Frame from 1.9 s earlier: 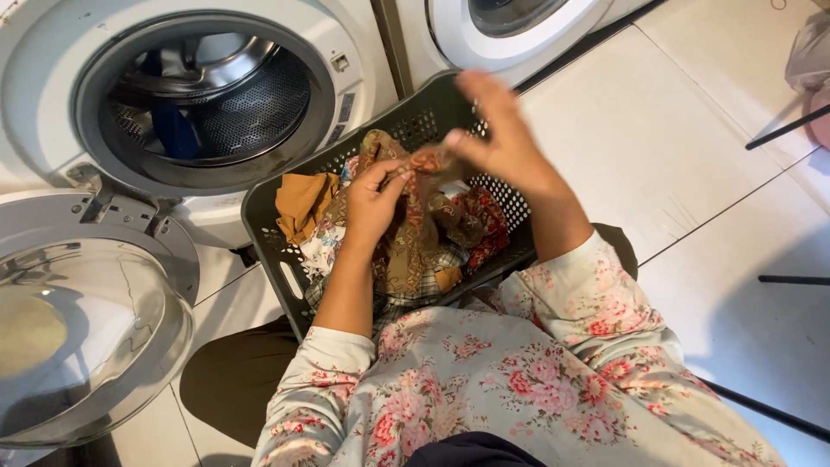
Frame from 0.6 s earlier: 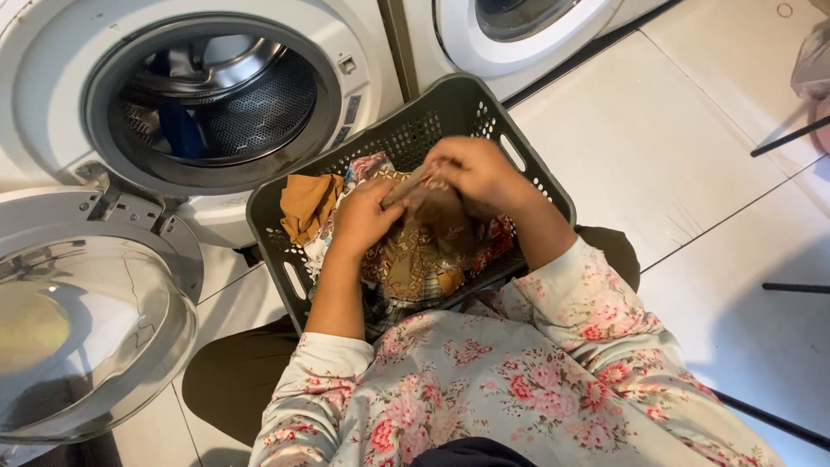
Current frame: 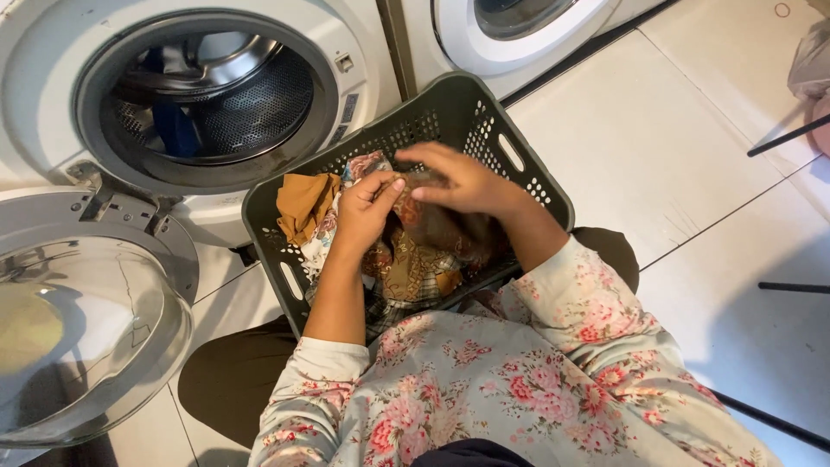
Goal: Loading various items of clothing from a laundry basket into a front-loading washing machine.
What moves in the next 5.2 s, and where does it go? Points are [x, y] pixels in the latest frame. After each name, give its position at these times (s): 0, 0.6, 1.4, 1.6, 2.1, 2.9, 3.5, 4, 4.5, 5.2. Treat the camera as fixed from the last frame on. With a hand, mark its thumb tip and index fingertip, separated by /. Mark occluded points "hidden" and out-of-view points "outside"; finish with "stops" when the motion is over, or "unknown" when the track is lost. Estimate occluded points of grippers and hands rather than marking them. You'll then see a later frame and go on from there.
brown patterned batik cloth: [425, 233] [439, 203] [437, 198] [421, 234] [444, 202] [431, 218] [440, 217] [434, 226] [451, 184] [444, 192]
left hand: [401, 183]/[404, 180] [382, 183]/[382, 178] [386, 189]/[382, 176] [405, 195]/[398, 188] [375, 192]/[370, 185] [400, 184]/[396, 171] [420, 199]/[417, 196] [408, 180]/[411, 172] [385, 177]/[389, 167] [389, 200]/[388, 189]
right hand: [412, 193]/[397, 156] [485, 107]/[480, 113] [460, 134]/[456, 108] [406, 193]/[392, 171] [473, 132]/[470, 125] [426, 157]/[425, 157] [439, 138]/[440, 132] [413, 194]/[405, 155] [499, 94]/[501, 81] [448, 131]/[452, 110]

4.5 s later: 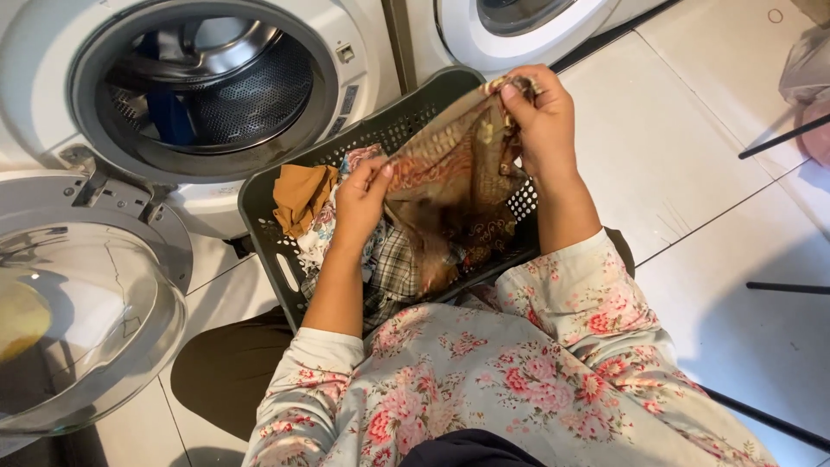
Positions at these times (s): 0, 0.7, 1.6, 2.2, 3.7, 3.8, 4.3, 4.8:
brown patterned batik cloth: [454, 182] [446, 190] [438, 203] [429, 191] [420, 180] [433, 205] [422, 197] [429, 202]
left hand: [388, 173]/[393, 163] [390, 197]/[389, 186] [383, 154]/[378, 150] [410, 190]/[388, 132] [416, 194]/[409, 174] [441, 213]/[438, 189] [388, 175]/[385, 170] [405, 173]/[374, 153]
right hand: [505, 93]/[508, 80] [453, 128]/[458, 107] [428, 164]/[418, 148] [435, 119]/[442, 133] [434, 189]/[421, 111] [435, 195]/[413, 151] [430, 201]/[419, 200] [427, 172]/[432, 158]

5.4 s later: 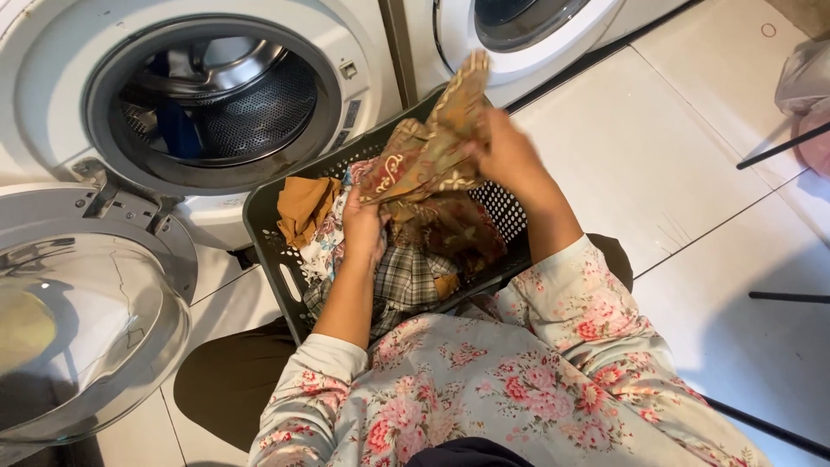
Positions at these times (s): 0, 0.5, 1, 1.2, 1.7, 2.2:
brown patterned batik cloth: [434, 169] [427, 179] [416, 168] [401, 151] [409, 164] [397, 159]
left hand: [381, 184]/[375, 179] [416, 183]/[374, 154] [409, 174]/[403, 173] [382, 157]/[379, 157] [384, 171]/[378, 173] [389, 164]/[397, 173]
right hand: [465, 148]/[479, 118] [450, 159]/[446, 141] [425, 152]/[436, 140] [469, 101]/[455, 134] [473, 148]/[478, 116] [386, 221]/[382, 203]

